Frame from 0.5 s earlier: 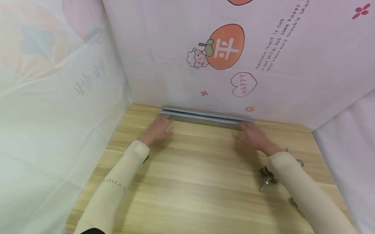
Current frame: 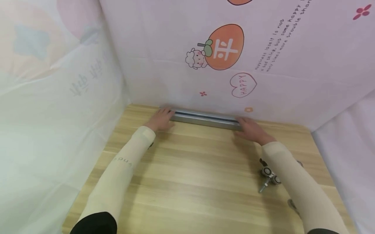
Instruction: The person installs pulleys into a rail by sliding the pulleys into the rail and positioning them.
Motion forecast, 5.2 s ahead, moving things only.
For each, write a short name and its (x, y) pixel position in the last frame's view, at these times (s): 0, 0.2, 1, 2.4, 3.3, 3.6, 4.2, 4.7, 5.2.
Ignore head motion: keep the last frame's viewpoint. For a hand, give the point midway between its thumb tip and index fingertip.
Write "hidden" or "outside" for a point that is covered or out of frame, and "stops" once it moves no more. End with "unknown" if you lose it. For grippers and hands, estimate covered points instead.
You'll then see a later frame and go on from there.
silver metal channel rail: (206, 119) (206, 119) (206, 119) (203, 123) (192, 138) (189, 144) (184, 154) stops
left hand: (178, 117) (179, 115) (180, 113) (174, 118) (161, 132) (158, 139) (152, 148) stops
right hand: (239, 125) (239, 123) (236, 123) (236, 126) (229, 143) (228, 150) (224, 161) (224, 164) (234, 162)

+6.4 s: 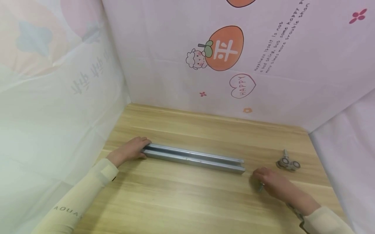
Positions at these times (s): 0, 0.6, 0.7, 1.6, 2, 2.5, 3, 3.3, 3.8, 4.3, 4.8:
metal wheeled pulley with bolt: (262, 179) (262, 175) (262, 175) (266, 172) (265, 174) (268, 176) (269, 176) (269, 177) (268, 176) (267, 176) (262, 173)
right hand: (262, 180) (264, 186) (263, 186) (262, 176) (266, 169) (275, 171) (276, 172) (275, 172) (276, 174) (274, 174) (270, 171)

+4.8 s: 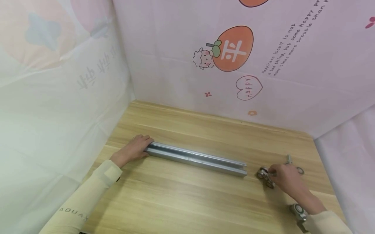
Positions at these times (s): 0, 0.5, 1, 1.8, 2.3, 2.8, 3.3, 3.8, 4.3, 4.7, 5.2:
metal wheeled pulley with bolt: (266, 177) (261, 174) (254, 174) (253, 173) (254, 174) (252, 172) (250, 171) (247, 169) (242, 168) (234, 165) (230, 164)
right hand: (273, 176) (268, 174) (262, 173) (257, 172) (257, 173) (257, 172) (254, 172) (251, 170) (246, 169) (239, 167) (233, 166)

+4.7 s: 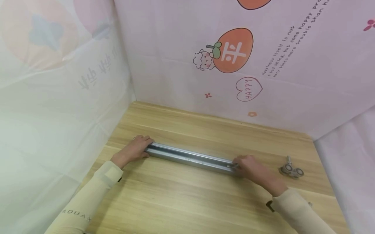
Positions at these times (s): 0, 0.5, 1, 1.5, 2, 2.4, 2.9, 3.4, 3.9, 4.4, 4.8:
metal wheeled pulley with bolt: (234, 166) (230, 165) (224, 164) (219, 162) (215, 162) (215, 162) (207, 159) (200, 158) (194, 157) (188, 155) (185, 155)
right hand: (238, 168) (233, 167) (228, 166) (223, 164) (219, 164) (219, 164) (211, 162) (204, 160) (198, 159) (192, 157) (188, 156)

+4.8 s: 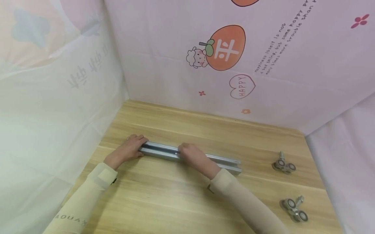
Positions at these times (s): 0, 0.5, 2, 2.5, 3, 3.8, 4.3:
metal wheeled pulley with bolt: (179, 153) (176, 152) (178, 151) (181, 152) (181, 152) (176, 152) (169, 150)
left hand: (149, 148) (149, 149) (184, 148) (186, 154) (183, 155) (176, 154) (170, 153)
right hand: (183, 154) (179, 154) (211, 158) (221, 163) stops

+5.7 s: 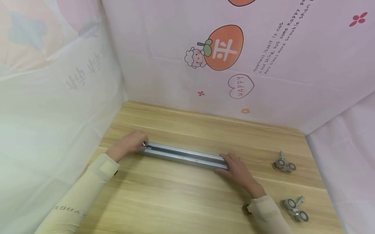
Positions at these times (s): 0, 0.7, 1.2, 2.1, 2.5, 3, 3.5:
metal wheeled pulley with bolt: (145, 145) (135, 143) stops
left hand: (147, 148) (138, 146) (137, 145) (140, 145) (145, 141) (140, 145) (142, 148)
right hand: (221, 163) (222, 164) (222, 163) (221, 163) (222, 163) (228, 162) (247, 162)

